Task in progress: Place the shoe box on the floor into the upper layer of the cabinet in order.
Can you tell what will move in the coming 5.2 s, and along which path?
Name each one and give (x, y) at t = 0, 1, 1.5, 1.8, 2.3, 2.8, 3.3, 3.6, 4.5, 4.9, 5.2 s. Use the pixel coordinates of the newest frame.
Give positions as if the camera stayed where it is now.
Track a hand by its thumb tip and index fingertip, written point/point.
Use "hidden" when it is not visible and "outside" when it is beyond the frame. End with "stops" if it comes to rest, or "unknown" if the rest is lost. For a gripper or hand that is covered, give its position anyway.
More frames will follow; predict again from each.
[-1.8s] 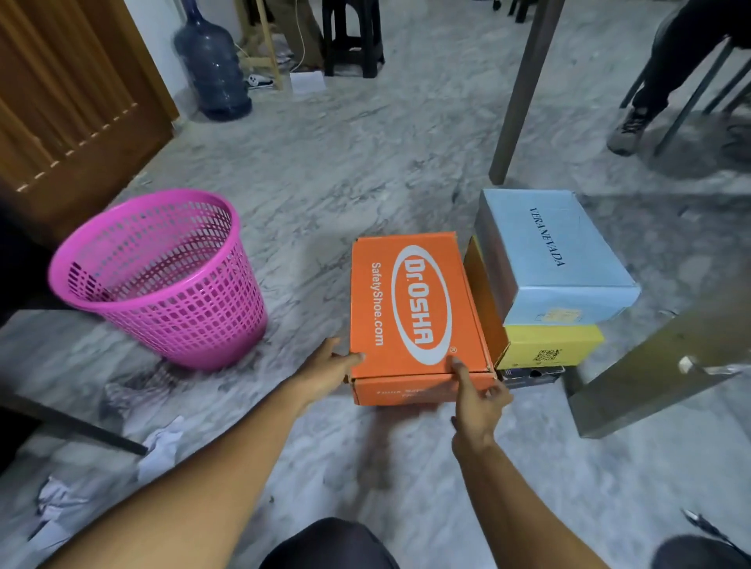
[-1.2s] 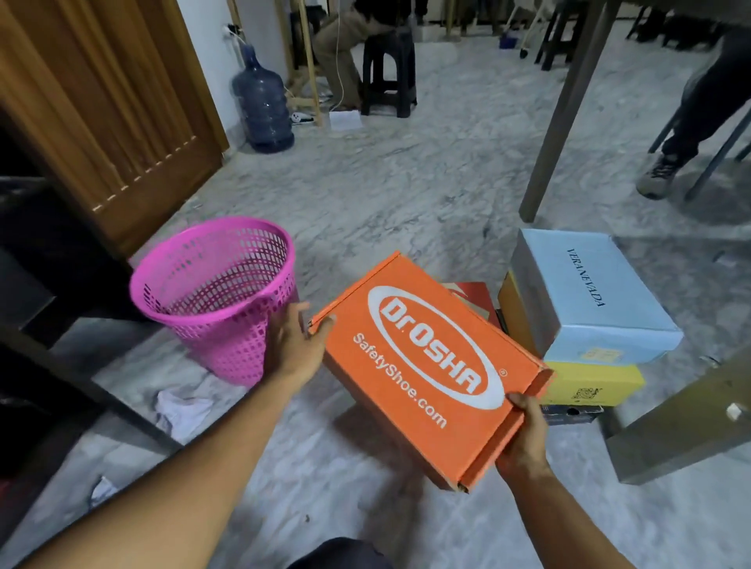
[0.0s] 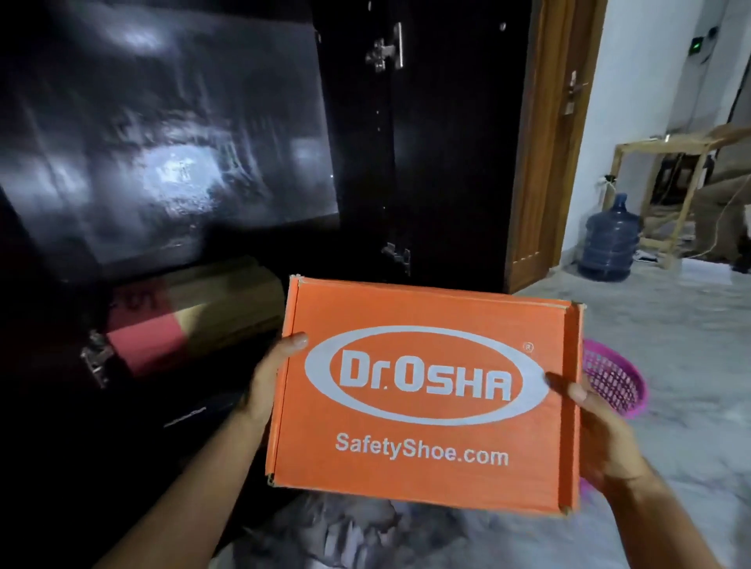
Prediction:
orange Dr.OSHA shoe box: (425, 393) (189, 260) (172, 257) (161, 260) (173, 247) stops
red Nike shoe box: outside outside outside outside outside outside outside outside outside outside (634, 484)
left hand: (305, 337)/(339, 337) (211, 267)/(208, 229) (203, 279)/(187, 227) (232, 268)/(225, 233) (444, 343)/(452, 322) (693, 564)/(701, 557) outside outside outside (615, 496)/(608, 487) (498, 417)/(497, 403)
right hand: (552, 390)/(532, 367) (270, 244)/(278, 254) (261, 258)/(268, 259) (284, 271)/(286, 269) (484, 352)/(479, 341) outside outside outside outside outside outside

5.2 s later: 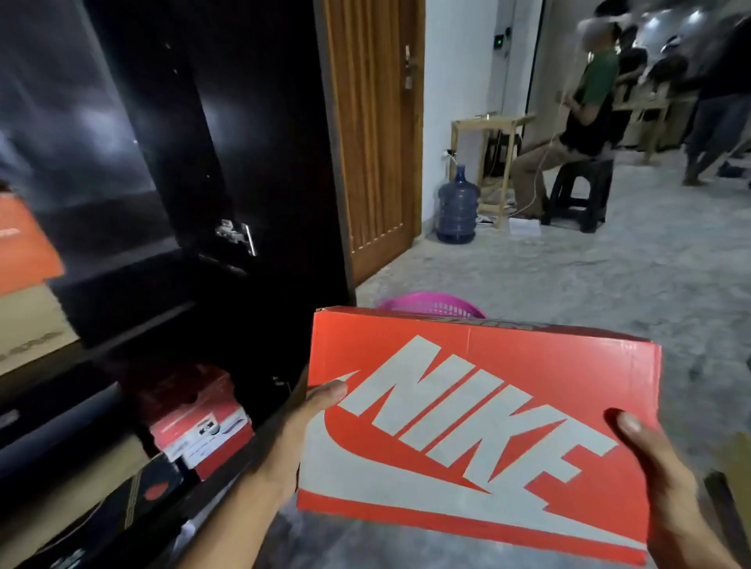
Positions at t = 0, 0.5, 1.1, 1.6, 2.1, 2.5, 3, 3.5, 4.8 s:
red Nike shoe box: (479, 428) (63, 278) outside outside outside outside outside stops
left hand: (348, 396)/(352, 378) outside outside outside outside outside (317, 288)/(313, 252) (684, 482)/(684, 460) (681, 460)/(656, 445)
right hand: (608, 418)/(584, 418) (287, 336)/(294, 271) outside outside outside outside/(7, 169) (330, 259)/(324, 245) outside outside

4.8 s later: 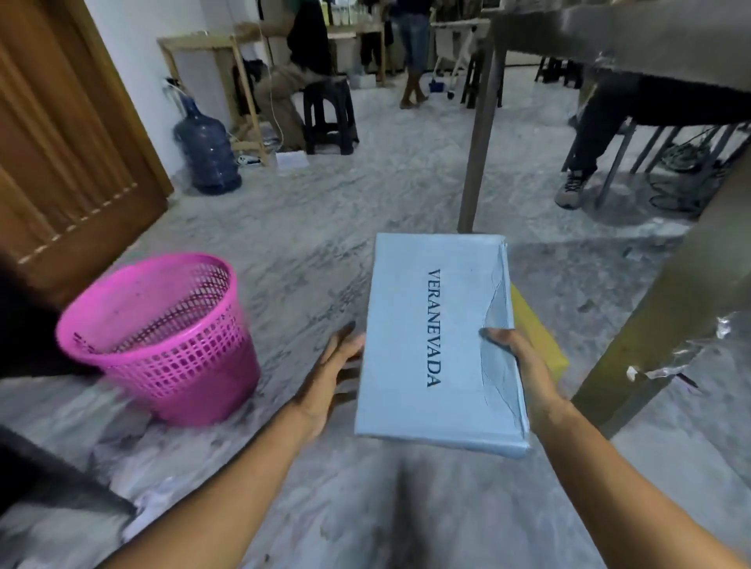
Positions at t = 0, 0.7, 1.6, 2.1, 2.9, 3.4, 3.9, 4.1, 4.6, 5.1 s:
yellow Lace Lynelle shoe box: (540, 334) (540, 334) (540, 334) (540, 334) (540, 334) (540, 334) (487, 322) (491, 325) (475, 366) (382, 419)
left hand: (363, 336)/(364, 328) outside unknown
right hand: (485, 338)/(476, 325) outside outside outside outside (230, 299)/(219, 287) (516, 330)/(534, 326) (513, 349)/(554, 342) (512, 355)/(519, 378) (415, 351)/(417, 352)

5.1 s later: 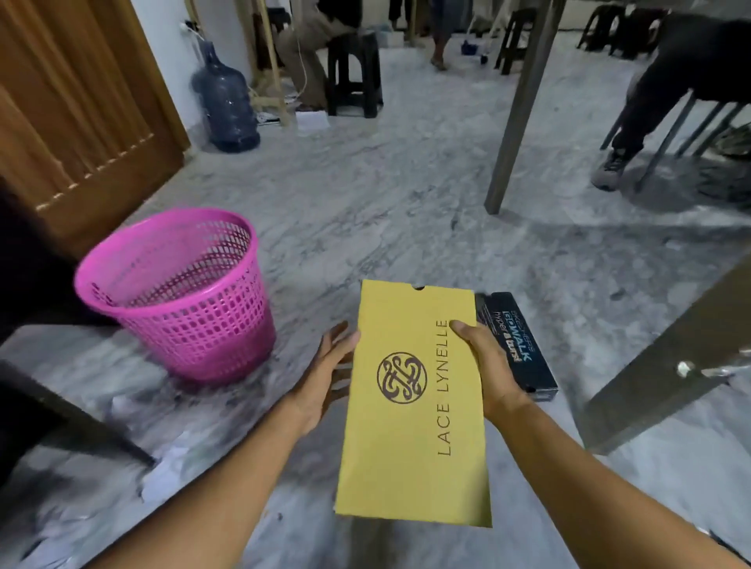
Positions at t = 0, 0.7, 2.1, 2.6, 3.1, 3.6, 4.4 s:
black Skechers GoWalk shoe box: (519, 343) (519, 343) (519, 343) (519, 343) (519, 343) (519, 343) (473, 366)
left hand: (363, 335)/(360, 329) outside unknown
right hand: (449, 329)/(446, 329) outside unknown

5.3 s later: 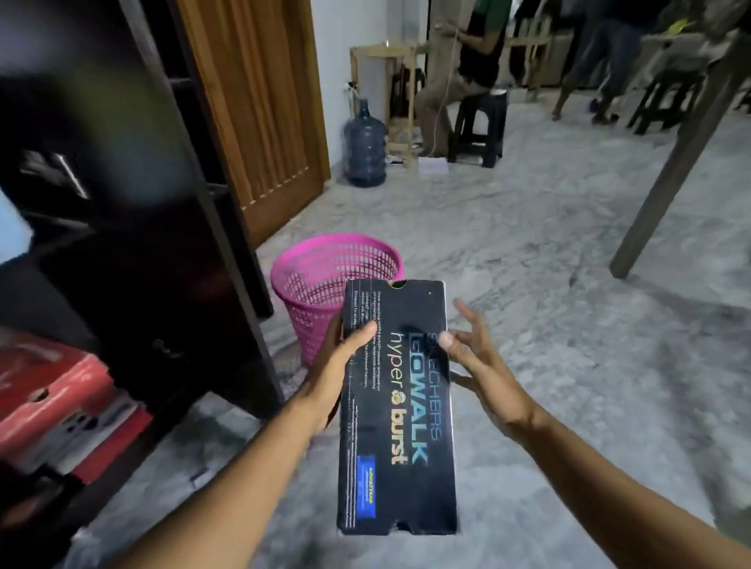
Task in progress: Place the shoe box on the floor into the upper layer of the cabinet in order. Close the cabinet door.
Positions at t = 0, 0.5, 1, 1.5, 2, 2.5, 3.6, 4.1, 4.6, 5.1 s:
black Skechers GoWalk shoe box: (397, 405) outside outside outside outside outside outside outside hidden hidden
black cabinet door with silver handle: (135, 211) (135, 211) (135, 211) (135, 211) (135, 211) (135, 211) outside outside outside outside
left hand: (378, 325)/(374, 311) outside outside outside outside outside outside unknown
right hand: (443, 338)/(449, 298) outside/(36, 136) outside outside outside outside unknown

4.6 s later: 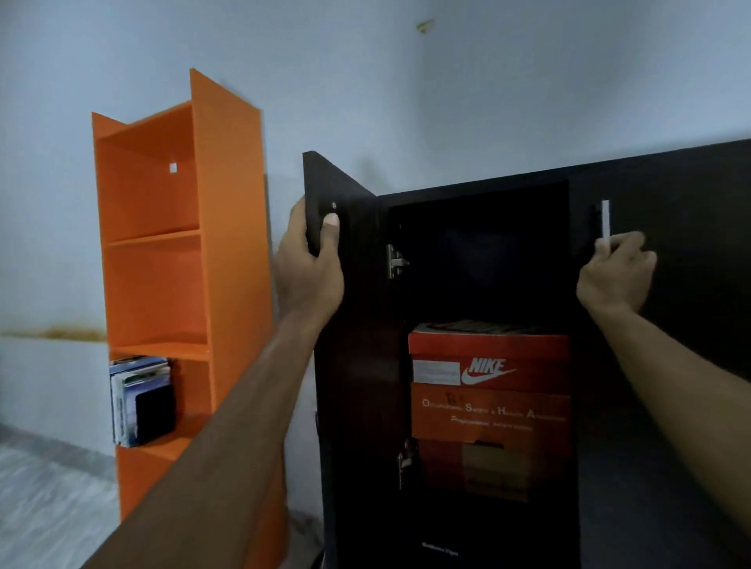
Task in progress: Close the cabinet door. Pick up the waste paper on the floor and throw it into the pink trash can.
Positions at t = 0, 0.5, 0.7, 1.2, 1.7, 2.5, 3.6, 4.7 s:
black cabinet door with silver handle: (663, 364) (698, 396) (691, 398) (686, 405) (681, 415) outside stops
black cabinet door with silver handle: (350, 364) (460, 365) (470, 367) (476, 382) (478, 387) (460, 493) stops
left hand: (327, 216)/(324, 196) (470, 221)/(486, 223) (501, 222)/(518, 226) (533, 238)/(533, 235) (533, 247)/(530, 246) outside outside outside
right hand: (604, 240)/(613, 243) (590, 247)/(591, 252) (589, 246)/(588, 251) (591, 246)/(589, 246) (596, 251)/(592, 249) outside outside outside

